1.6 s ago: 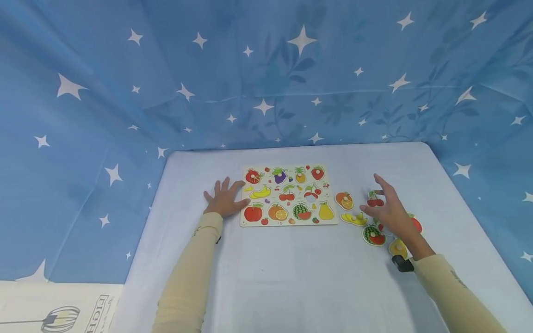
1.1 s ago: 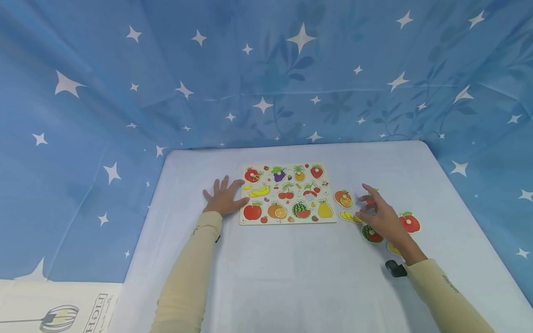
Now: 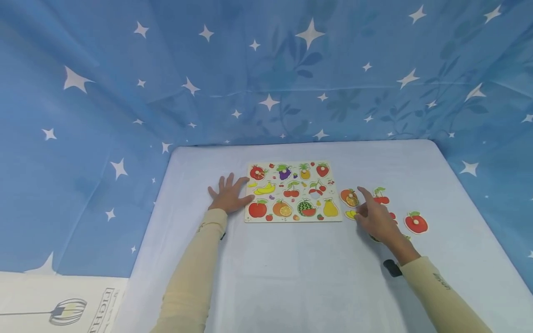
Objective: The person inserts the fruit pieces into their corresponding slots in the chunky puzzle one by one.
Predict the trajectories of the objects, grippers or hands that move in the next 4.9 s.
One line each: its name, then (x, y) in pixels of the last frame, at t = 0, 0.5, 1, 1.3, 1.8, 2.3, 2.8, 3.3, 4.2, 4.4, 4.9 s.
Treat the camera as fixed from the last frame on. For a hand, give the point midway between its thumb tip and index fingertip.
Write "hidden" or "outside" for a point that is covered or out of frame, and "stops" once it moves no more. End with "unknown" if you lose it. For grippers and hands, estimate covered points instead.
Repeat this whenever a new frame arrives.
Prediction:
yellow banana puzzle piece: (352, 215) (348, 207) (328, 201) (315, 195) (294, 189) (273, 184) (261, 187) (259, 190) (265, 188) stops
right hand: (360, 203) (359, 195) (338, 186) (323, 182) (301, 175) (277, 168) (263, 171) (260, 175) (281, 169) (294, 169) unknown

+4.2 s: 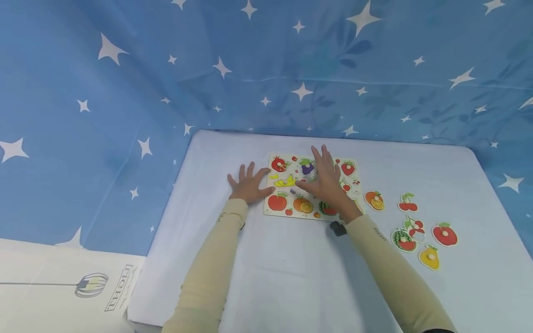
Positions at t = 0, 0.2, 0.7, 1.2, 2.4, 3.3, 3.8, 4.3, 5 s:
red cherry puzzle piece: (407, 203) (407, 203) (407, 203) (407, 203) (407, 203) (406, 201) (402, 197) (389, 191) (356, 187)
right hand: (308, 165) (323, 165) unknown

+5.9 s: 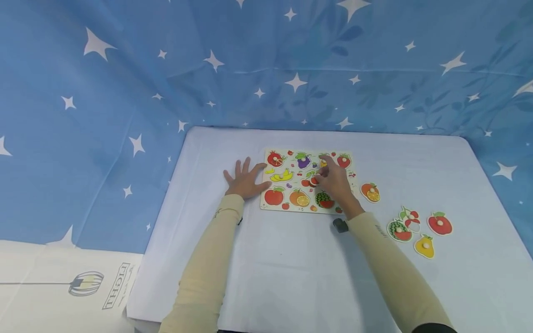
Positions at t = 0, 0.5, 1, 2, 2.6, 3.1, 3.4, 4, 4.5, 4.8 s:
right hand: (321, 166) (311, 168) (311, 168) (341, 169) (378, 177) (411, 189) (425, 197) (424, 206) (421, 208) (420, 208)

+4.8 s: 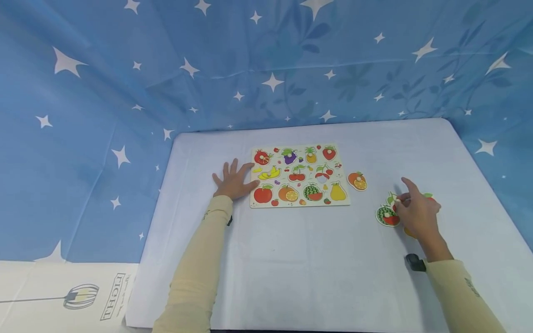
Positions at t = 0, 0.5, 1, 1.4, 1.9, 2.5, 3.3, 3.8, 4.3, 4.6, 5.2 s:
red and white fruit puzzle piece: (396, 203) (396, 198) (383, 192) (370, 186) (354, 180) (335, 173) (323, 173) stops
right hand: (406, 191) (409, 186) (396, 180) (381, 173) (366, 168) (346, 162) (332, 158) (329, 160) (329, 161) (328, 162) (329, 158)

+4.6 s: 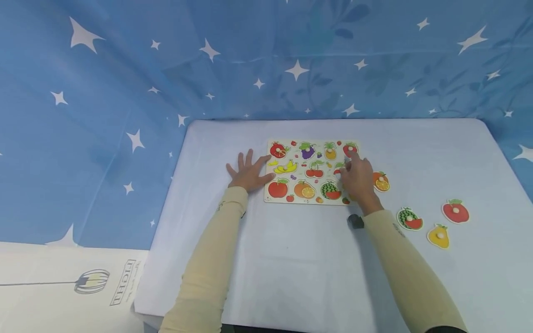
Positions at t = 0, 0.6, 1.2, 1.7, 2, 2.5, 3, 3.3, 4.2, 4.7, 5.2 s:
red apple puzzle piece: (456, 212) (456, 212) (456, 212) (456, 212) (456, 212) (456, 212) (456, 212) (457, 210) (457, 210) (447, 204) (423, 195)
right hand: (350, 160) (351, 155) (387, 148) (436, 152) (457, 167) (480, 186) (470, 197) (466, 198) (468, 197) (461, 189) (435, 179)

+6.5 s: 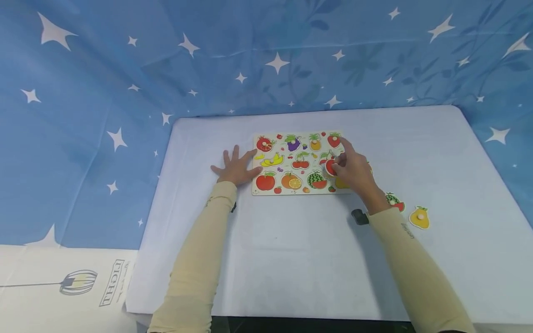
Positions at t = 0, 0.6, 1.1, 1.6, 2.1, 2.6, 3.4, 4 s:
red apple puzzle piece: (334, 166) (301, 170) (276, 175) (262, 179) stops
right hand: (340, 151) (305, 155) (279, 161) (264, 165) (263, 167) (263, 168) (281, 163) (335, 163)

